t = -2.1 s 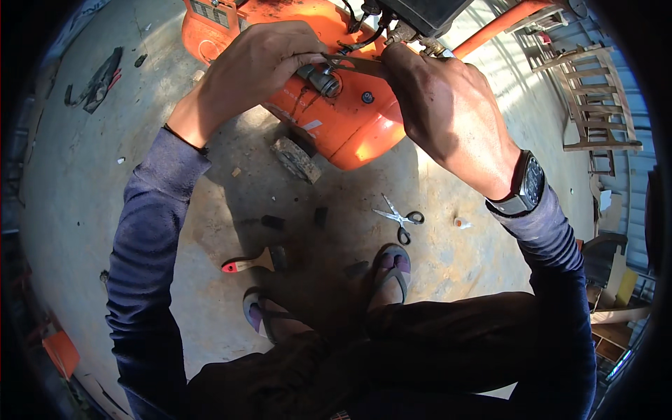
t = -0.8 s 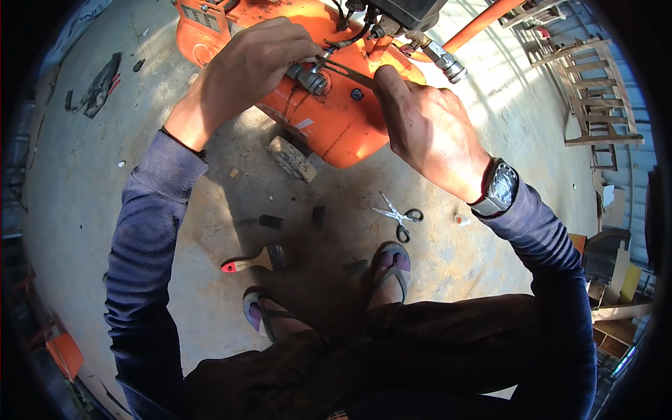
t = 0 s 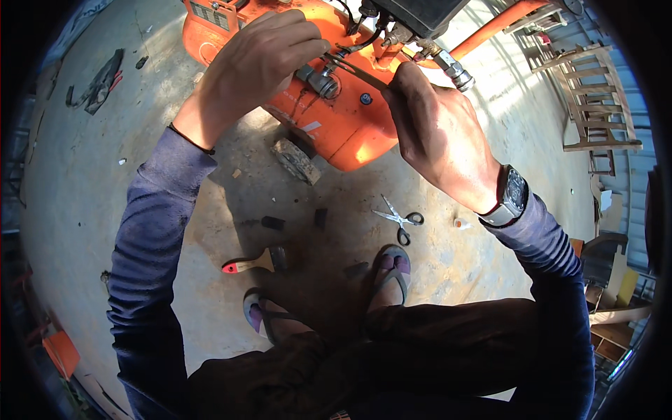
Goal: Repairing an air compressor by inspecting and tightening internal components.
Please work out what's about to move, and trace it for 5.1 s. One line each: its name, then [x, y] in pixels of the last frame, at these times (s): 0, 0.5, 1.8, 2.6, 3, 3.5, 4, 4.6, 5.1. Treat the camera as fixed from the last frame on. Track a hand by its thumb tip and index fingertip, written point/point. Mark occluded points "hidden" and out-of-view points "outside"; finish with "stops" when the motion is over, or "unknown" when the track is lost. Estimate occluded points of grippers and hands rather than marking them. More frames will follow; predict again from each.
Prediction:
flat metal multi-size wrench: [362, 73] [354, 71] [305, 44] [339, 41] [351, 65] [353, 70] [345, 68] [349, 68] [331, 60]
left hand: [301, 56]/[318, 46] [291, 59]/[319, 51] [292, 49]/[302, 39] [279, 38]/[283, 30] [286, 43]/[283, 41] stops
right hand: [395, 103]/[403, 93] [385, 89]/[394, 89] [316, 40]/[315, 35] [370, 67]/[375, 57] [379, 94]/[379, 80] [373, 102]/[376, 90] [368, 102]/[372, 83] [378, 96]/[379, 88] [355, 68]/[357, 62]

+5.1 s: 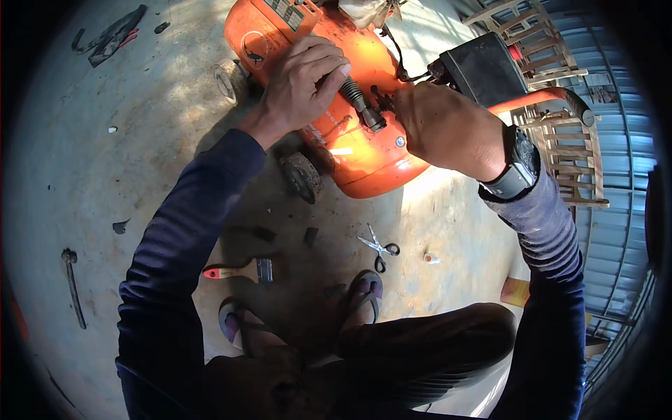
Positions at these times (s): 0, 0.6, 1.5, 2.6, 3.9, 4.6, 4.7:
flat metal multi-size wrench: [386, 102] [401, 108] [417, 114] [367, 72] [350, 45] [388, 96] [388, 99]
left hand: [348, 67]/[345, 64] [369, 73]/[347, 71] [387, 48]/[388, 42] [336, 53]/[314, 38] [352, 56]/[349, 52] [366, 72]/[372, 70] [360, 71]/[368, 71]
right hand: [406, 116]/[409, 112] [428, 132]/[409, 107] [443, 115]/[447, 104] outside/[359, 6] outside [402, 133]/[408, 125] [399, 133]/[406, 124]

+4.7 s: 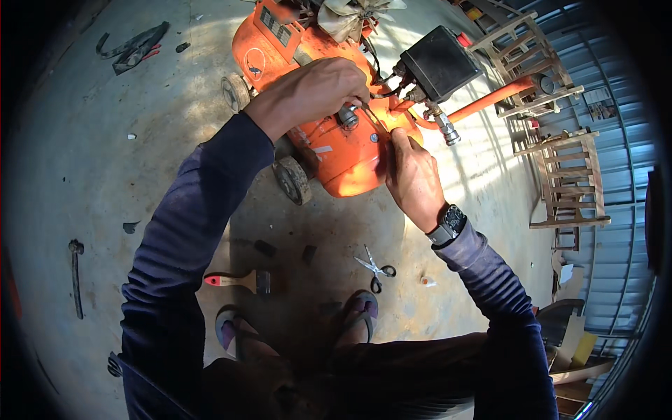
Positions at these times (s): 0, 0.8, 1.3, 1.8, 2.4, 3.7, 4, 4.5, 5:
flat metal multi-size wrench: [378, 122] [373, 123] [371, 93] [381, 124] [379, 122] [417, 233] [420, 222] [414, 232] [414, 229]
left hand: [353, 97]/[360, 97] [347, 95]/[356, 98] [343, 92]/[350, 90] [351, 95]/[363, 94] [343, 93]/[355, 90] [330, 101]/[324, 92] [335, 99]/[332, 97] [323, 81]/[319, 74] [279, 102]/[277, 93]
right hand: [388, 153]/[394, 144] [383, 144]/[392, 147] [392, 105]/[404, 108] [399, 151]/[406, 154] [397, 137]/[406, 138] [426, 239]/[428, 235] [419, 233]/[422, 227] [412, 247]/[415, 241] [418, 242]/[422, 237]

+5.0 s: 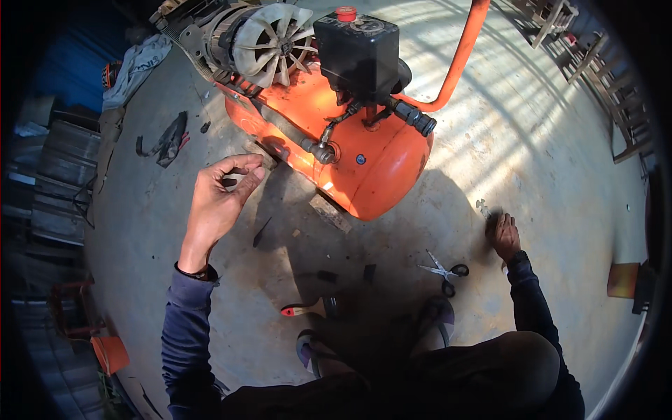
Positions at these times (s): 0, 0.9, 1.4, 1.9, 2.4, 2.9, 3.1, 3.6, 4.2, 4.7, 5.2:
flat metal multi-size wrench: [487, 212] [332, 130] [335, 133] [362, 147] [320, 132] [335, 132] [350, 136] [370, 144] [328, 137] stops
left hand: [261, 171]/[260, 161] [311, 136]/[310, 118] [315, 128]/[320, 118] [315, 133]/[325, 125] [311, 130]/[317, 120] [316, 130]/[326, 123] [315, 128]/[329, 124] [317, 132]/[329, 127] [318, 135]/[326, 126] [309, 132]/[320, 124] [305, 134]/[321, 125]
right hand: [494, 226]/[498, 219] [374, 141]/[351, 124] [373, 146]/[355, 132] [387, 168]/[383, 158] [340, 127]/[338, 121] [370, 134]/[354, 124] [385, 147]/[361, 129] [393, 172]/[385, 158] [351, 131]/[350, 128] stops

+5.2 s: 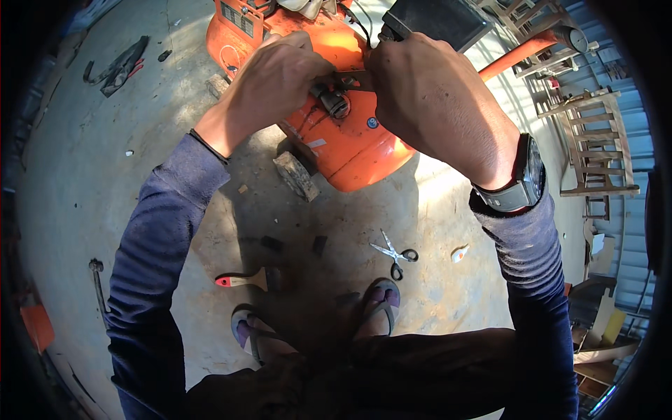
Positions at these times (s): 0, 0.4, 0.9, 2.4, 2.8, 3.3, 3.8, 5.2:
flat metal multi-size wrench: [357, 80] [364, 91] [355, 85] [377, 108] [382, 94] [386, 96] [362, 104] [328, 64]
left hand: [306, 74]/[328, 70] [307, 73]/[327, 69] [306, 72]/[324, 67] [329, 77]/[339, 69] [329, 79]/[336, 65] [342, 86]/[337, 62] [325, 74]/[337, 59] [320, 72]/[321, 57]
right hand: [390, 83]/[386, 80] [395, 110]/[396, 101] [389, 94]/[386, 90] [392, 126]/[403, 127] [411, 137]/[422, 144] [416, 136]/[423, 144] [395, 142]/[397, 136] [306, 34]/[318, 20]

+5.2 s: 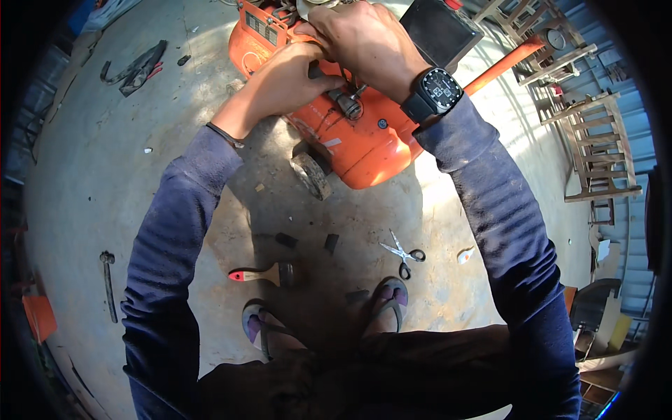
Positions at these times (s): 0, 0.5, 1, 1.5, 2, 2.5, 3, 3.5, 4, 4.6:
flat metal multi-size wrench: [344, 71] [377, 98] [381, 109] [378, 109] [381, 108] [382, 94] [382, 107] [380, 95] [373, 90] [372, 87]
left hand: [336, 79]/[337, 66] [334, 72]/[347, 70] [347, 85]/[347, 82] [345, 87]/[349, 85] [334, 81]/[354, 81] [330, 75]/[346, 71] [344, 86]/[352, 85] [332, 83]/[346, 80] [340, 82]/[344, 75] [338, 78]/[348, 73]
right hand: [326, 45]/[336, 33] [398, 118]/[404, 115] [400, 133]/[404, 130] [395, 129]/[406, 129] [391, 123]/[400, 124] [406, 107]/[411, 109] [397, 121]/[405, 121] [398, 104]/[405, 108] [398, 100]/[404, 100] [394, 87]/[401, 88]

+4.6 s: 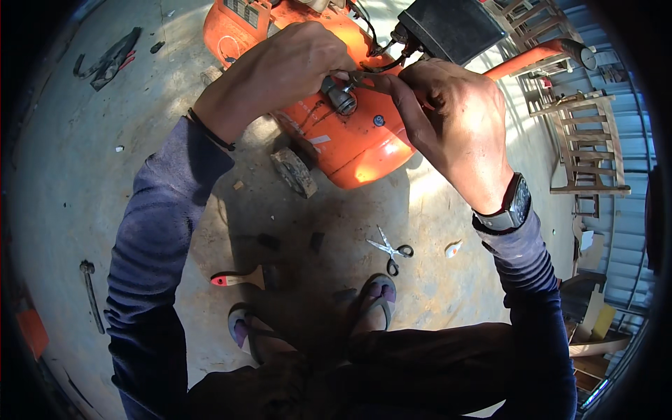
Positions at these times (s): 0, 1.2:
flat metal multi-size wrench: [373, 81] [359, 75]
right hand: [400, 83]/[407, 84] [449, 51]/[387, 76]

